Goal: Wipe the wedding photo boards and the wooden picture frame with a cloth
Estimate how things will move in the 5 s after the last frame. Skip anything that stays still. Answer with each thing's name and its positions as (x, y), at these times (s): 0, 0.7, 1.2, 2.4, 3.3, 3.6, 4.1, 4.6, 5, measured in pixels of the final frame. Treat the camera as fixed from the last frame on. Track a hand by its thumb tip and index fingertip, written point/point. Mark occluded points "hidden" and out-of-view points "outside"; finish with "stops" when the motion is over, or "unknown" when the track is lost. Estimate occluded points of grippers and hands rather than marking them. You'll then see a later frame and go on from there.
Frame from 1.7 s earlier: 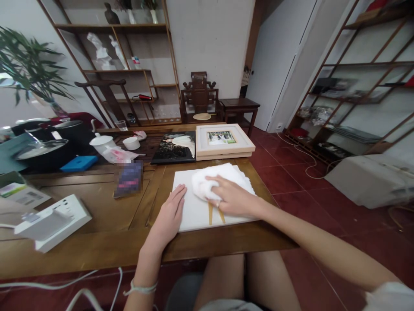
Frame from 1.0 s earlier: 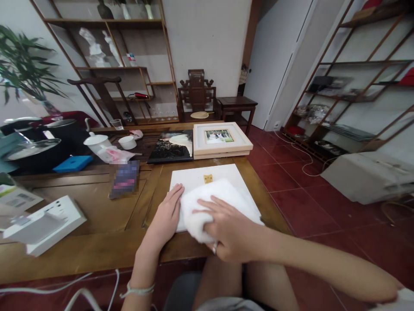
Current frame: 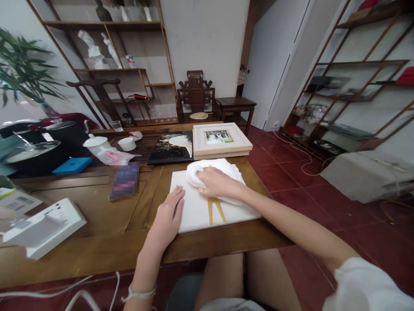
white folded cloth: (215, 176) (234, 167) (237, 172) (253, 212) (253, 213) (238, 185) (235, 184) (229, 176) (231, 192)
right hand: (201, 189)/(200, 185) (238, 176)/(232, 176) (222, 189)/(223, 187) (252, 242)/(249, 243) (253, 240)/(248, 244) (230, 201)/(229, 202) (224, 203)/(221, 202) (213, 186)/(209, 183) (217, 220)/(213, 215)

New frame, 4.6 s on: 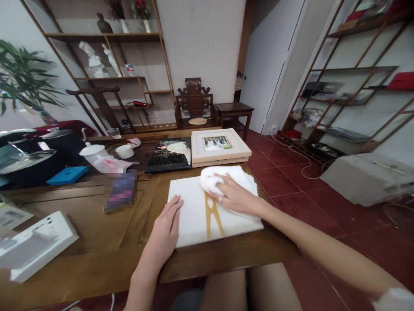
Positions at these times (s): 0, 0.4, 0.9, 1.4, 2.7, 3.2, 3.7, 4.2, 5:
white folded cloth: (229, 184) (231, 201) (222, 188) (228, 215) (194, 182) (229, 178) (254, 225) (233, 179) (233, 181)
right hand: (212, 195)/(209, 192) (216, 232)/(213, 226) (207, 206)/(202, 202) (219, 252)/(215, 246) (178, 194)/(181, 195) (215, 183)/(219, 186) (252, 257)/(249, 263) (222, 189)/(216, 184) (216, 190)/(217, 189)

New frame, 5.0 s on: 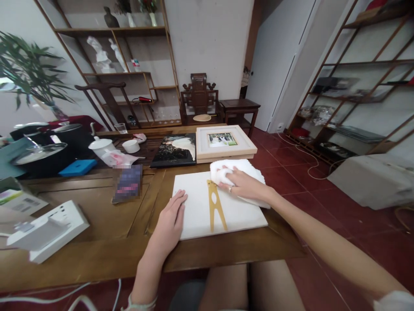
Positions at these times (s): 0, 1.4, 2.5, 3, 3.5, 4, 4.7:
white folded cloth: (237, 178) (232, 209) (222, 180) (227, 217) (206, 203) (223, 193) (232, 178)
left hand: (185, 206)/(189, 197) (184, 205)/(188, 197) (184, 206)/(189, 197) (184, 206)/(189, 197) (175, 204)/(174, 182) (187, 207)/(191, 198) (186, 207)/(190, 198)
right hand: (220, 186)/(221, 185) (222, 246)/(217, 241) (199, 187)/(199, 186) (211, 258)/(206, 247) (194, 236)/(189, 232) (204, 209)/(206, 207) (217, 180)/(221, 181)

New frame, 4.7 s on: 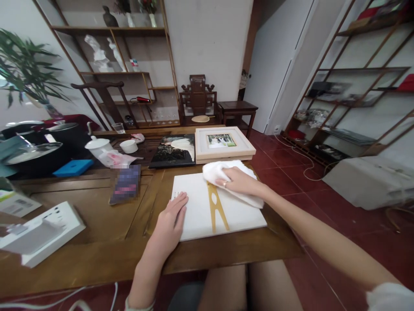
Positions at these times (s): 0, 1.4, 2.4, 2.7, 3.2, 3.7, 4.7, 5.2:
white folded cloth: (232, 179) (241, 184) (238, 175) (258, 214) (235, 182) (239, 227) (230, 219) (217, 186)
right hand: (216, 181)/(220, 182) (227, 201)/(230, 202) (224, 182)/(222, 184) (252, 241)/(245, 242) (214, 183)/(216, 188) (227, 271)/(222, 263) (216, 257)/(216, 249) (197, 200)/(198, 199)

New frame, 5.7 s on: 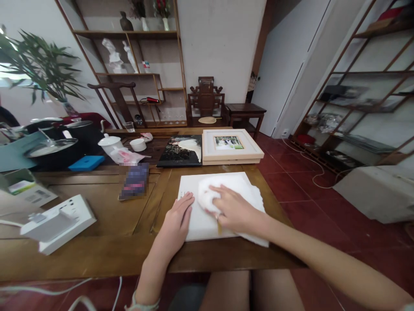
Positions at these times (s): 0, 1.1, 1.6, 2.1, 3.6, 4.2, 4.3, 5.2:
white folded cloth: (230, 199) (207, 184) (230, 179) (247, 183) (272, 234) (245, 192) (247, 208) (241, 214)
right hand: (212, 213)/(212, 211) (194, 195)/(193, 193) (226, 186)/(223, 187) (244, 196)/(246, 199) (275, 265)/(264, 271) (227, 206)/(224, 206) (237, 235)/(231, 236) (238, 244)/(235, 253)

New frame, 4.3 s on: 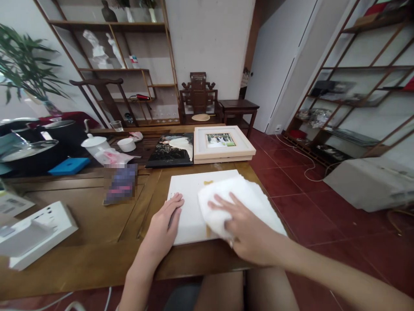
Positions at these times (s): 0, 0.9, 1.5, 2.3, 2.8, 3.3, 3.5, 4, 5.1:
white folded cloth: (238, 207) (231, 215) (218, 198) (203, 212) (209, 182) (219, 177) (234, 176) (240, 182) (237, 178)
left hand: (181, 210)/(186, 202) (180, 210)/(186, 203) (180, 210)/(186, 203) (169, 210)/(172, 187) (182, 211)/(186, 200) stops
right hand: (228, 236)/(222, 237) (227, 246)/(225, 256) (201, 226)/(199, 221) (190, 250)/(190, 245) (191, 190)/(195, 193) (200, 181)/(206, 183) (229, 186)/(231, 186) (235, 199)/(234, 200) (220, 191)/(222, 191)

